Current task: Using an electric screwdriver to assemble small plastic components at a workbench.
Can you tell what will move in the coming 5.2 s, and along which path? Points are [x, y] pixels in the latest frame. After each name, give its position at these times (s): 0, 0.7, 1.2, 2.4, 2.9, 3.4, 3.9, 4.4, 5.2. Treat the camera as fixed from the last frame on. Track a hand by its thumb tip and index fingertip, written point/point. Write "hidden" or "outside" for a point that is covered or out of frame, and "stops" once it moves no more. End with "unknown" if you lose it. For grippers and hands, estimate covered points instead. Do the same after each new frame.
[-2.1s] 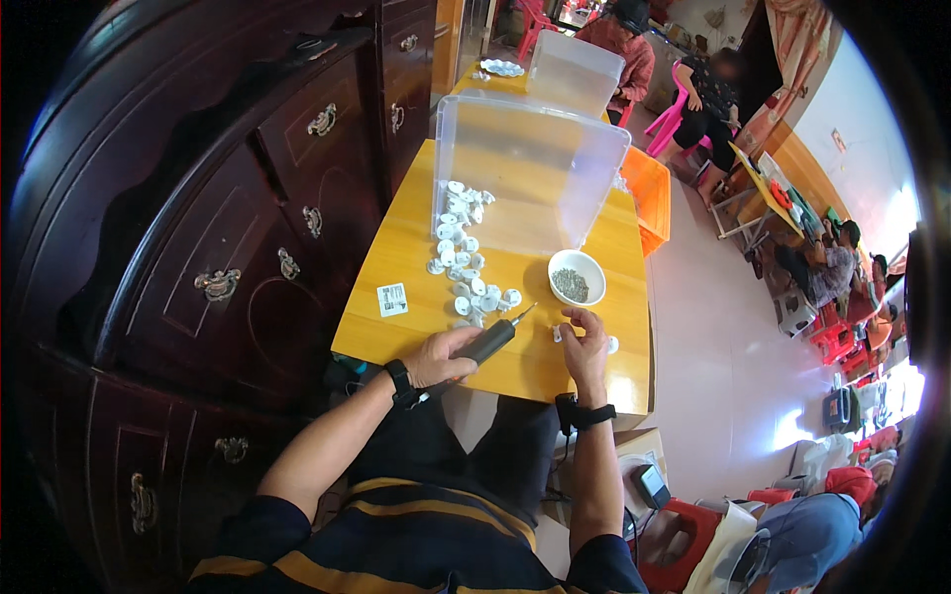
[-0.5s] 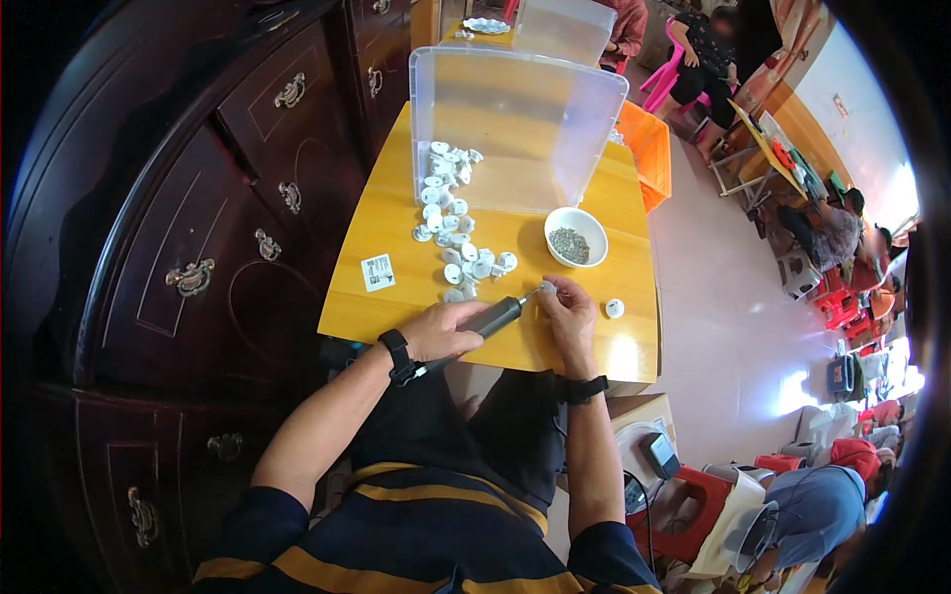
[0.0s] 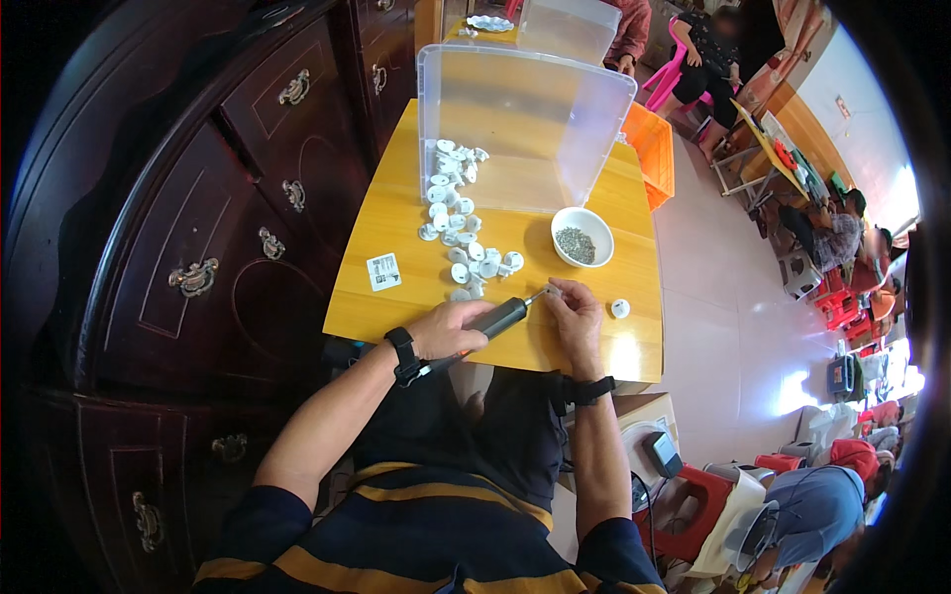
small white plastic component: [553, 290] [551, 290] [552, 291] [592, 307] hidden hidden hidden [620, 311] [620, 311]
right hand: [548, 295]/[550, 283] [546, 295]/[549, 284] [545, 297]/[548, 283] [585, 304]/[587, 291] [593, 245]/[593, 240] [577, 242]/[576, 239] [575, 242]/[573, 239] [553, 268]/[549, 268] [546, 270]/[546, 266]

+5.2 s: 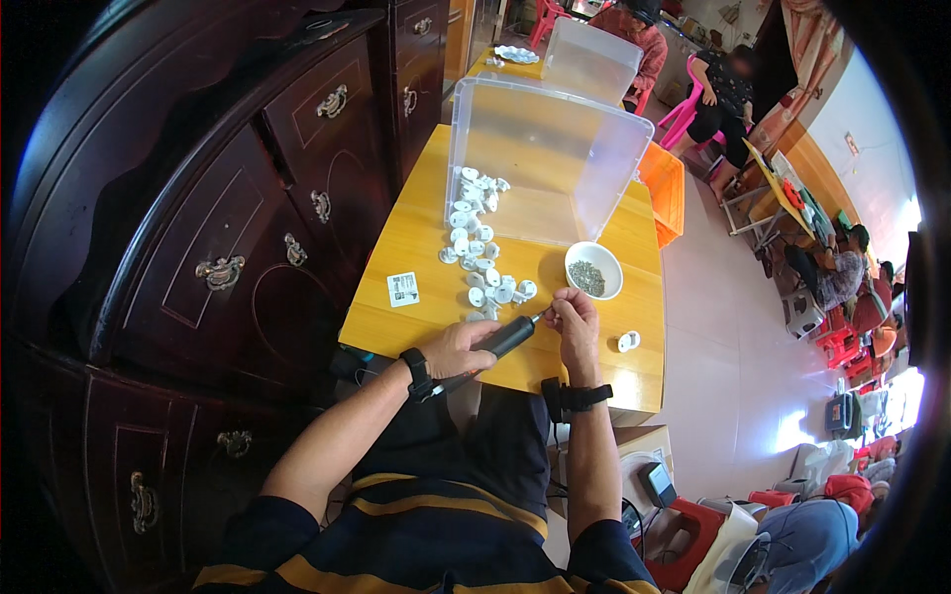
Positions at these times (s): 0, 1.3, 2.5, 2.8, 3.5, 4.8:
small white plastic component: [528, 288] [534, 302] [564, 316] [567, 316] [561, 310] [559, 312]
right hand: [556, 299]/[557, 296] [529, 301]/[535, 291] [556, 314]/[555, 303] [557, 314]/[558, 307] [556, 307]/[557, 299] [550, 314]/[554, 301]

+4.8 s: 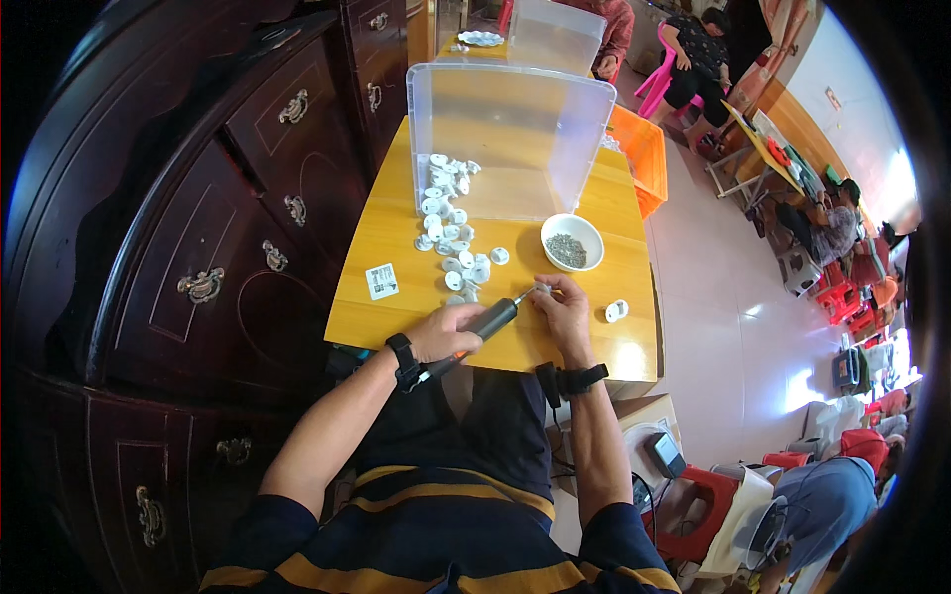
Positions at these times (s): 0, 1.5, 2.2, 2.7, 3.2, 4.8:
right hand: [534, 292]/[537, 278] [532, 293]/[534, 280] [540, 287]/[538, 285] [575, 313]/[575, 307] [589, 272]/[589, 266] [559, 240]/[563, 239]

